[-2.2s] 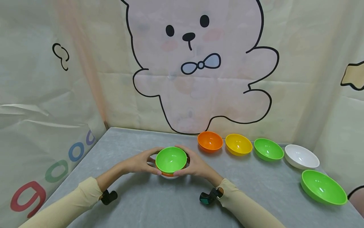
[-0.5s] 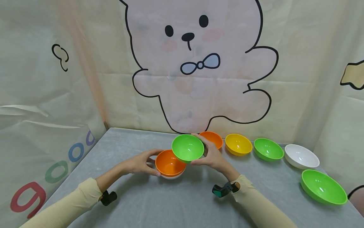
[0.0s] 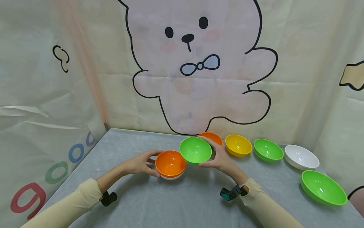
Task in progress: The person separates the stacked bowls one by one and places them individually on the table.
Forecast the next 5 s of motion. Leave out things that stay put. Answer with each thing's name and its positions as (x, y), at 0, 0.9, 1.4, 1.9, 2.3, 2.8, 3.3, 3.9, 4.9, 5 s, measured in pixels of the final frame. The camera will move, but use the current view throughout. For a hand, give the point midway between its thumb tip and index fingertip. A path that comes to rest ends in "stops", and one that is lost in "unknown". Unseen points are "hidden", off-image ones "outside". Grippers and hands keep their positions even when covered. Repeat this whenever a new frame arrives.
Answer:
green plastic bowl: (196, 151) (212, 157) (220, 160) (230, 163) (238, 166) (251, 170) (265, 174) (275, 176) (278, 176) (278, 176)
right hand: (200, 151) (217, 157) (227, 160) (236, 163) (244, 167) (257, 170) (272, 175) (283, 178) (287, 177) (287, 177)

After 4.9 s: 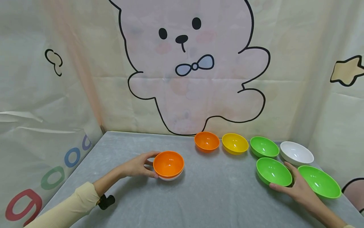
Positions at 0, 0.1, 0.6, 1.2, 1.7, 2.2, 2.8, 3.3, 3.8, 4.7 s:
right hand: (283, 173) (282, 173) (283, 170) (276, 155) (246, 153) (226, 154) (207, 154) (194, 157) (185, 158) (174, 162)

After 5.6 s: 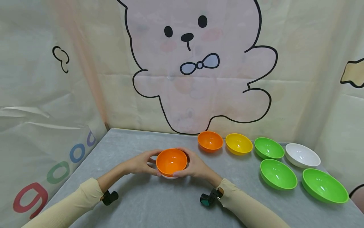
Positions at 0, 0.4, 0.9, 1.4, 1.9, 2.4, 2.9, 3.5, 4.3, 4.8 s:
orange plastic bowl: (172, 162) (174, 157) (181, 152) (189, 152) (199, 154) (207, 159) (215, 163) (223, 165) (237, 168) (238, 168)
right hand: (176, 161) (179, 156) (185, 152) (194, 151) (203, 153) (212, 157) (220, 161) (229, 164) (241, 167) (242, 168)

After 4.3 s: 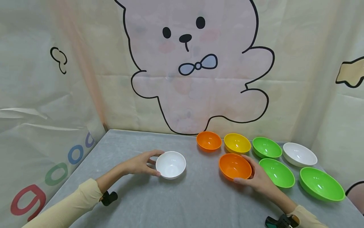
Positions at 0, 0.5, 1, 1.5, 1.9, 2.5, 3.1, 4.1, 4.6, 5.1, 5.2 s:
small white bowl: (171, 165) (171, 165) (171, 165) (171, 165) (171, 165) (171, 165) (172, 165) (177, 162) (184, 161) (189, 161) (190, 161)

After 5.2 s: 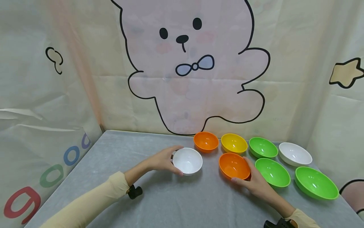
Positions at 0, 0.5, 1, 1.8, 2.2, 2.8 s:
small white bowl: (188, 161) (194, 161) (199, 162) (203, 163) stops
left hand: (186, 161) (193, 161) (199, 161) (203, 163) (203, 163) unknown

